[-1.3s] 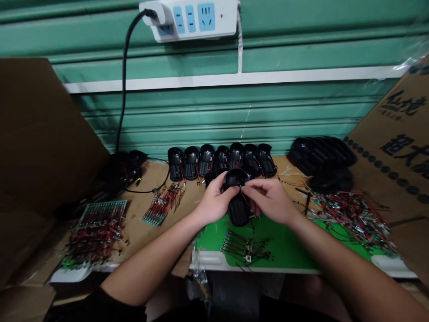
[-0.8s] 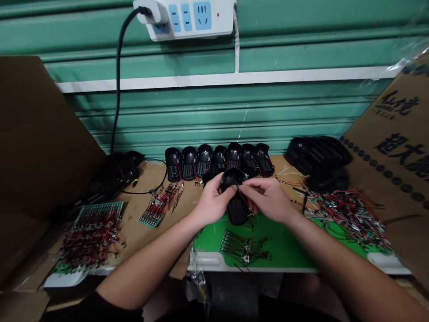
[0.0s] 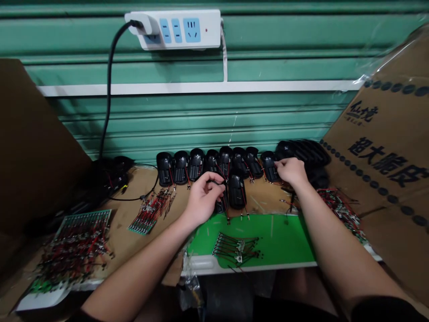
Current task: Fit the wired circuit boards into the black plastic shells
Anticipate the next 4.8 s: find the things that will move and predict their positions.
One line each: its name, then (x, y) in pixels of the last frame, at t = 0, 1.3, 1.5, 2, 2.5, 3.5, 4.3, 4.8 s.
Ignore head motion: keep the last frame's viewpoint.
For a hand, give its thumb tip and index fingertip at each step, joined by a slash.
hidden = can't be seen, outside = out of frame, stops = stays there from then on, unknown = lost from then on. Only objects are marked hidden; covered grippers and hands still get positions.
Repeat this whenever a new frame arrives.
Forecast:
black plastic shell: hidden (291, 147) (248, 154) (197, 175) (199, 175) (211, 182) stops
strip of wired green circuit boards: (233, 248) (233, 248) (233, 248) (233, 248) (233, 261) (229, 178) (238, 175) (238, 170)
left hand: (227, 186)/(221, 182) (225, 183)/(219, 181) (228, 181)/(220, 172) (205, 165)/(208, 168) (206, 167)/(207, 169) (233, 185)/(224, 180) (234, 185)/(227, 184) (231, 181)/(224, 178)
right hand: (277, 163)/(276, 165) (293, 152)/(297, 148) (257, 163)/(263, 157) (224, 219)/(221, 221) (227, 252)/(222, 262) (237, 186)/(233, 187) (231, 185)/(232, 187) (235, 182)/(239, 182)

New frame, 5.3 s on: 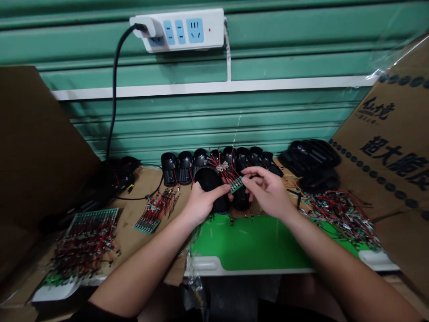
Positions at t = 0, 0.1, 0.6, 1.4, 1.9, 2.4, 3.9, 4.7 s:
black plastic shell: (210, 184) (211, 184) (209, 183) (209, 183) (209, 183) (216, 187) (238, 246) (217, 187)
strip of wired green circuit boards: (232, 179) (232, 179) (232, 177) (232, 177) (232, 177) (239, 190) (245, 253) (245, 253)
single small circuit board with wires: hidden hidden hidden hidden hidden (272, 159) (256, 167) (242, 177)
left hand: (234, 186)/(227, 185) (234, 187)/(228, 186) (236, 184)/(227, 184) (238, 187)/(227, 185) (235, 185)/(227, 187) (241, 200)/(231, 197) (229, 257)/(229, 250) (234, 186)/(230, 181)
right hand: (240, 180)/(240, 177) (240, 180)/(239, 180) (239, 183)/(241, 182) (239, 184)/(240, 183) (239, 184)/(241, 182) (269, 163)/(271, 164) (256, 167)/(258, 166) (249, 181)/(239, 176)

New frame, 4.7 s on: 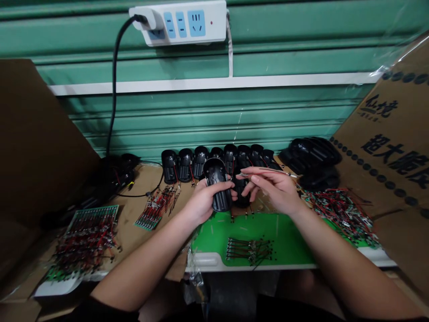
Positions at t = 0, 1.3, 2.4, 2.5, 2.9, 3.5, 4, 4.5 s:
black plastic shell: (218, 184) (211, 182) (229, 188) (229, 189) (230, 187) (230, 186) (231, 187) (233, 191)
single small circuit board with wires: (243, 174) (228, 177) (237, 181) stops
right hand: (250, 178)/(240, 173) (250, 175)/(251, 171) (235, 181)/(237, 183) (235, 181)/(237, 183) (234, 181)/(237, 183) (235, 181)/(236, 183) (233, 183)/(240, 184) (231, 186)/(233, 188)

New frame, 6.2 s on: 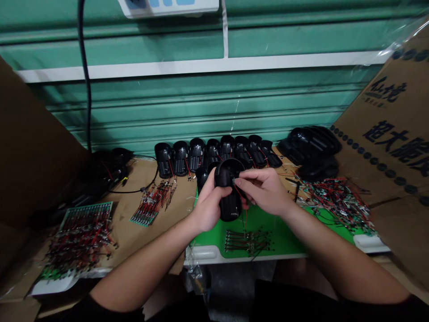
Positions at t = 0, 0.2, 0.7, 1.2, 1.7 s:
black plastic shell: (230, 190) (230, 189) (283, 143) (271, 152) (272, 152)
single small circuit board with wires: (235, 181) (235, 180) (287, 141) (275, 149) (275, 150)
left hand: (235, 189)/(231, 174) (235, 188)/(233, 175) (225, 177)/(222, 175) (217, 173)/(215, 173) (219, 174)/(217, 175)
right hand: (231, 184)/(240, 192) (229, 184)/(238, 191) (288, 139)/(285, 142) (276, 147)/(274, 149) (270, 150)/(276, 146)

